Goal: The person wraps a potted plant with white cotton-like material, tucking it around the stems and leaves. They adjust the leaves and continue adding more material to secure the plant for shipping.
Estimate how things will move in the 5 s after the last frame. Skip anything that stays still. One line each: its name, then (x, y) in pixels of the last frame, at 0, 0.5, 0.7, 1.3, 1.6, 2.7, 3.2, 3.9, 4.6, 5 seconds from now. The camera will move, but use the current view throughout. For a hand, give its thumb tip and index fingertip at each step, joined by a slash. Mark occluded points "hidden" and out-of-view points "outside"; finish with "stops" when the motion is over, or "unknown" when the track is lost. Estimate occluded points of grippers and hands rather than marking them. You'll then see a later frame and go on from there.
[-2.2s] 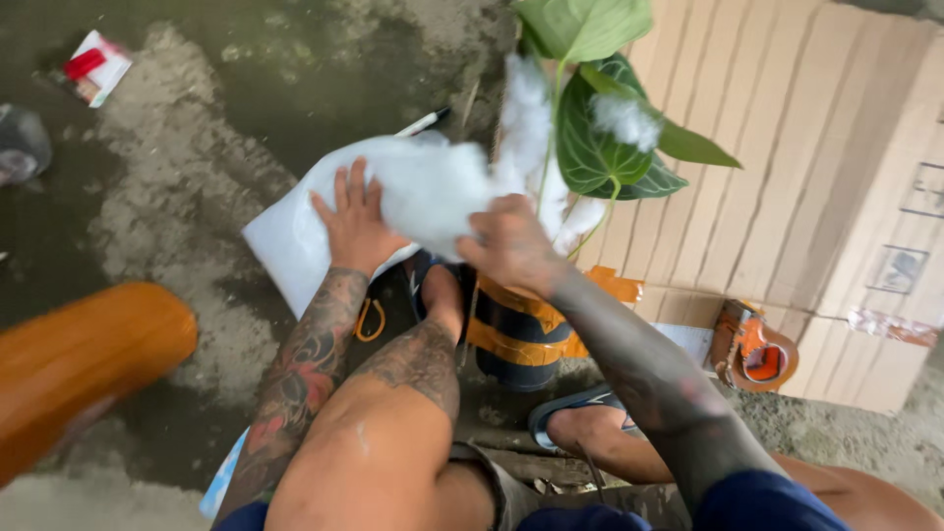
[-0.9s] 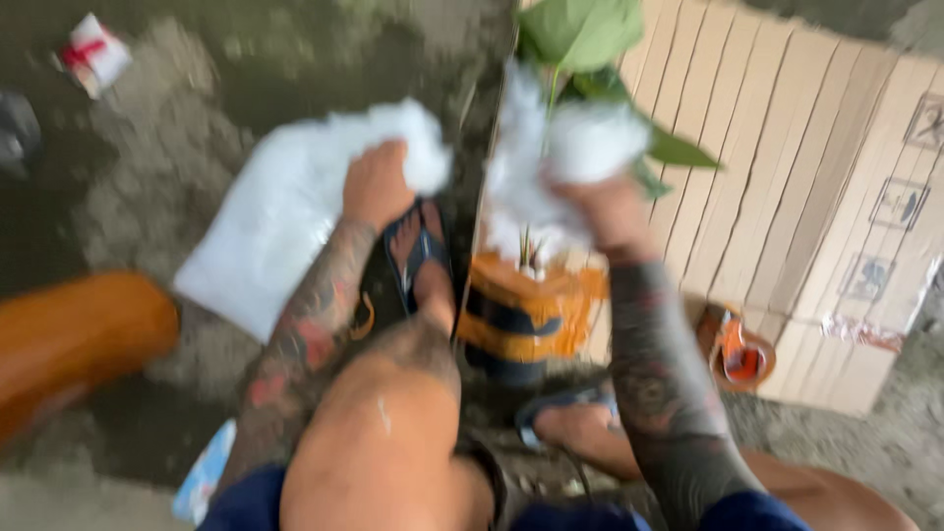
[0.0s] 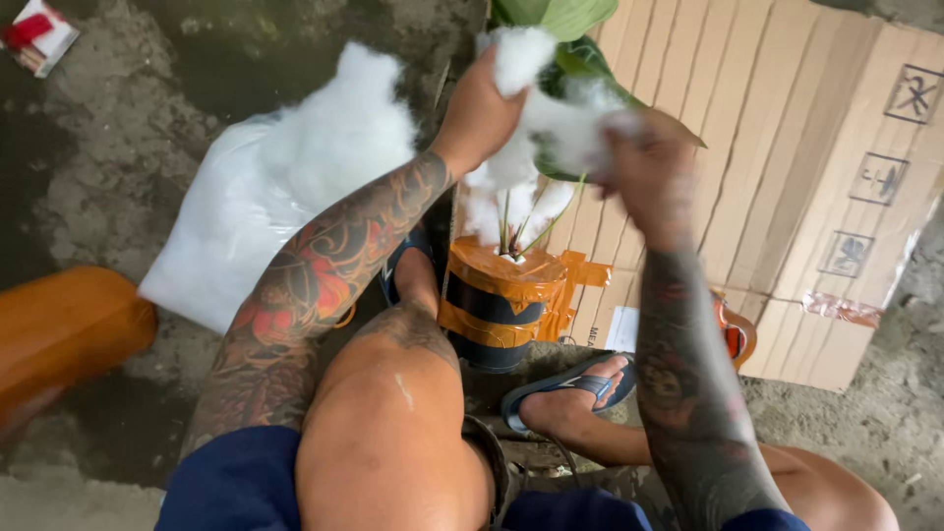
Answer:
potted plant with veined leaves: (524, 207) (524, 207) (524, 207) (524, 207) (524, 207) (542, 187) (549, 191) (542, 179) (560, 170) (553, 162)
small clump of white stuffing: (553, 111) (639, 54) (567, 102) (563, 110) (572, 96) stops
left hand: (536, 90)/(523, 50) (468, 65)/(444, 24) (503, 71)/(486, 56) (515, 106)/(500, 96) (553, 138)/(546, 117) (553, 146)/(560, 90) (579, 157)/(577, 129) (541, 146)/(534, 109) (591, 146)/(552, 138) (568, 123)/(537, 63)
right hand: (619, 119)/(617, 117) (598, 98)/(607, 80) (557, 147)/(567, 110) (562, 150)/(571, 106) (585, 175)/(580, 153) (553, 163)/(546, 150) (559, 174)/(563, 160) (500, 177)/(484, 178) (586, 86)/outside (590, 70)/(610, 32)

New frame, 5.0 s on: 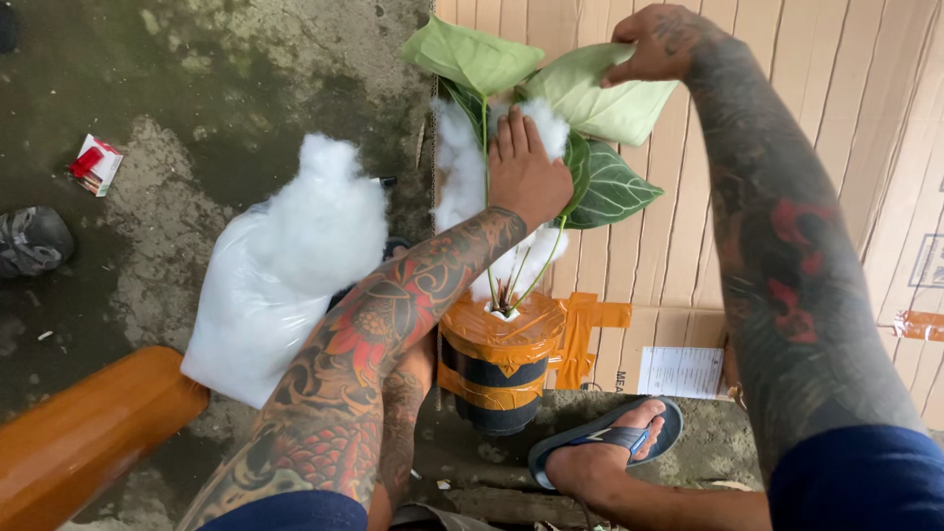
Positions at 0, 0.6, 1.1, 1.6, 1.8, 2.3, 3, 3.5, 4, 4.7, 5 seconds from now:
left hand: (567, 154)/(526, 99) (609, 195)/(563, 138) (581, 199)/(553, 139) (509, 222)/(508, 176) (532, 141)/(555, 123) (622, 168)/(605, 153) (570, 208)/(552, 153) (591, 212)/(560, 148) (613, 203)/(569, 139) (608, 194)/(551, 131) (615, 199)/(555, 128)
right hand: (585, 95)/(605, 50) (557, 139)/(568, 127) (562, 182)/(571, 174) (524, 214)/(536, 173) (512, 220)/(522, 177) (503, 244)/(509, 197) (594, 168)/(595, 160) (531, 90)/(570, 33) unknown

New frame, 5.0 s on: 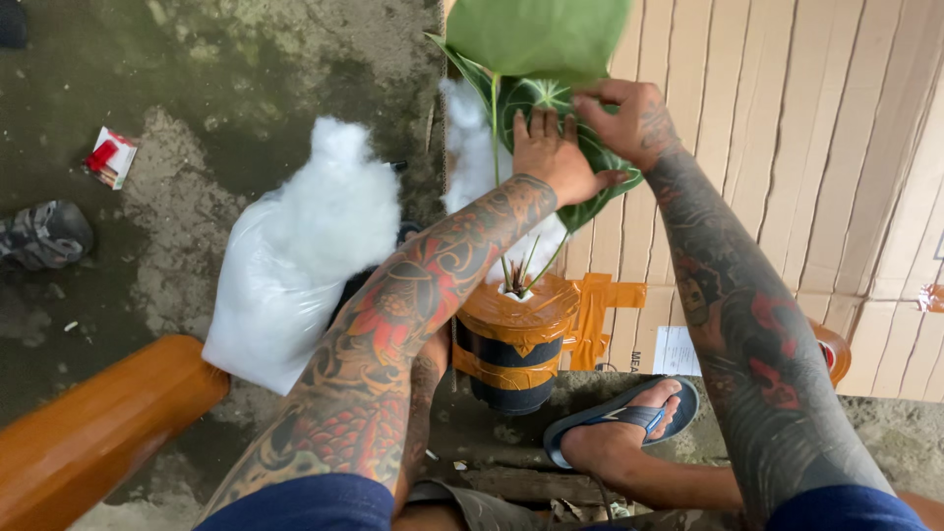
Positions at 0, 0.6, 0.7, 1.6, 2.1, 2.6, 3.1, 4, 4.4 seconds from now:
large wad of white stuffing: hidden hidden hidden hidden hidden hidden hidden (398, 239) (369, 237)
left hand: (629, 178)/(566, 108) (637, 172)/(570, 114) (635, 176)/(570, 116) (625, 188)/(579, 121) (611, 204)/(575, 121) (536, 236)/(504, 161) (549, 176)/(545, 144) (574, 148)/(576, 74) (386, 281)/(338, 194)

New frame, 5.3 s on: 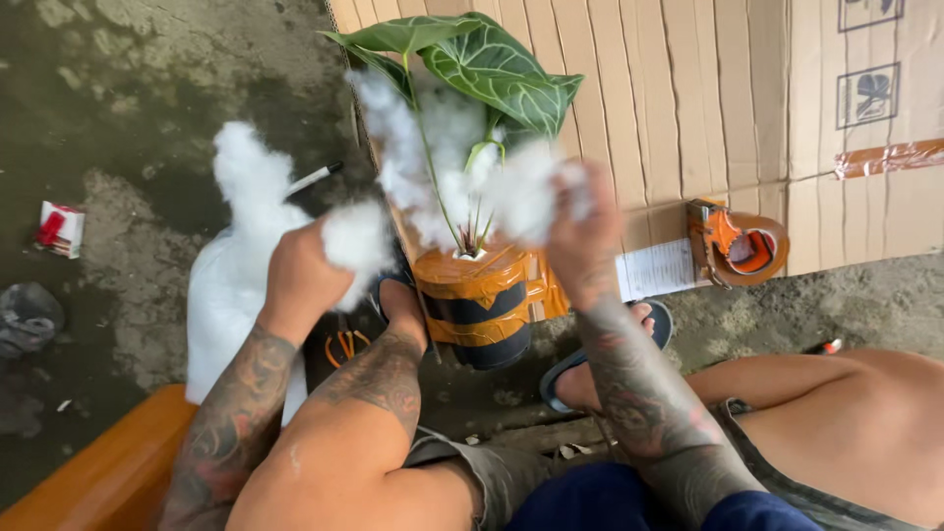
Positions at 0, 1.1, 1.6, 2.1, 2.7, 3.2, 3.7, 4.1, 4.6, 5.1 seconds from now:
large wad of white stuffing: (357, 243) (286, 277) (295, 288) (303, 278) (317, 272) (331, 264) (338, 261) (394, 193) (391, 170) (377, 152)
tuft of white stuffing: hidden hidden hidden hidden hidden hidden hidden hidden (554, 96) (506, 54)
left hand: (378, 248)/(373, 220) (305, 275)/(296, 268) (315, 287)/(306, 274) (327, 272)/(314, 255) (339, 267)/(328, 254) (349, 259)/(338, 245) (361, 259)/(349, 244) (401, 209)/(386, 169) (372, 176)/(368, 160) (422, 170)/(429, 158)
right hand: (516, 184)/(523, 165) (551, 88)/(520, 79) (512, 76)/(486, 77) (518, 61)/(501, 51) (474, 41)/(492, 4) (500, 86)/(519, 78) (492, 75)/(470, 82) (548, 88)/(590, 60) (578, 122)/(573, 120) (529, 79)/(531, 84)

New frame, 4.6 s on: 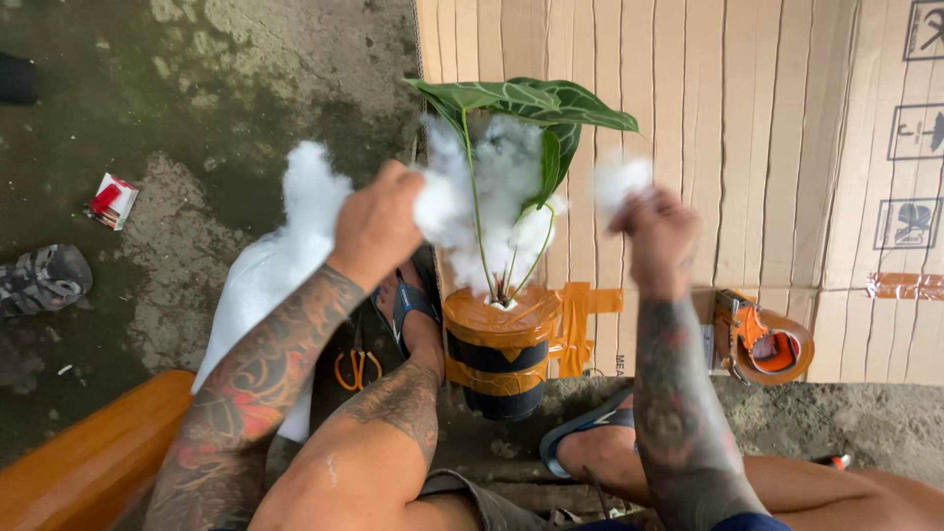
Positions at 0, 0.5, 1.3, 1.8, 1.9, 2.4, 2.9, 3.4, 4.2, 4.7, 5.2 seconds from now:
large wad of white stuffing: (437, 207) (427, 187) (476, 183) (489, 189) (487, 191) (485, 200) (469, 207) (470, 232) (488, 197) (488, 191) (389, 144)
tuft of white stuffing: (621, 183) (573, 126) (536, 143) (536, 143) (536, 143) (536, 143) (536, 143) (536, 143) (536, 143) (536, 143) hidden
left hand: (418, 208)/(418, 193) (466, 211)/(475, 201) (476, 233)/(527, 204) (468, 199)/(496, 126) (473, 200)/(488, 125) (484, 194)/(484, 137) (461, 192)/(470, 169) (466, 226)/(484, 211) (483, 212)/(482, 158) (491, 218)/(471, 166) (403, 152)/(417, 107)
right hand: (622, 194)/(618, 190) (579, 143)/(580, 147) (596, 159)/(592, 162) (550, 156)/(529, 158) (549, 157)/(532, 154) (549, 135)/(516, 147) (539, 168)/(533, 138) (512, 194)/(504, 170) (526, 185)/(516, 175) (541, 215)/(552, 184) (580, 99)/(580, 92)

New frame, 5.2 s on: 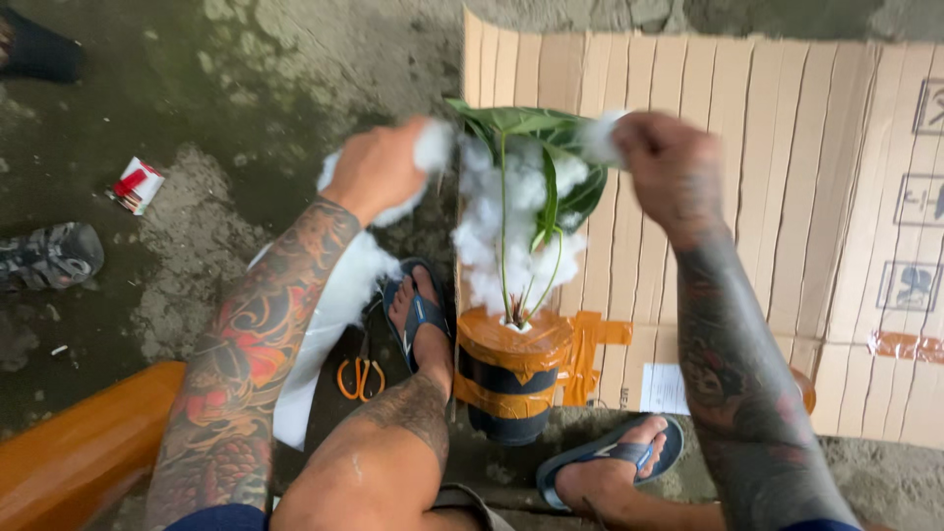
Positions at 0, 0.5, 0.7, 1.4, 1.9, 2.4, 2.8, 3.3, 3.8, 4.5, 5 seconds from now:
large wad of white stuffing: (420, 159) (494, 192) (492, 197) (496, 201) (515, 234) (427, 256) (410, 293) (343, 280) (360, 276) (406, 276) (461, 332)
tuft of white stuffing: (600, 139) (545, 109) (545, 122) (530, 130) stops
left hand: (431, 168)/(450, 127) (501, 182)/(524, 152) (519, 179)/(522, 165) (502, 179)/(506, 144) (511, 273)/(508, 192) (429, 233)/(422, 205) (430, 277)/(410, 235) (341, 272)/(353, 257) (391, 270)/(365, 182) (421, 310)/(410, 258) (397, 316)/(397, 312)
right hand: (609, 137)/(609, 130) (554, 118)/(556, 119) (572, 131)/(549, 123) (540, 156)/(515, 149) (569, 326)/(592, 249) (565, 217)/(565, 211) (581, 263)/(580, 236) (575, 275)/(565, 279) (560, 208)/(535, 214) (456, 323)/(460, 302) (523, 337)/(529, 312)

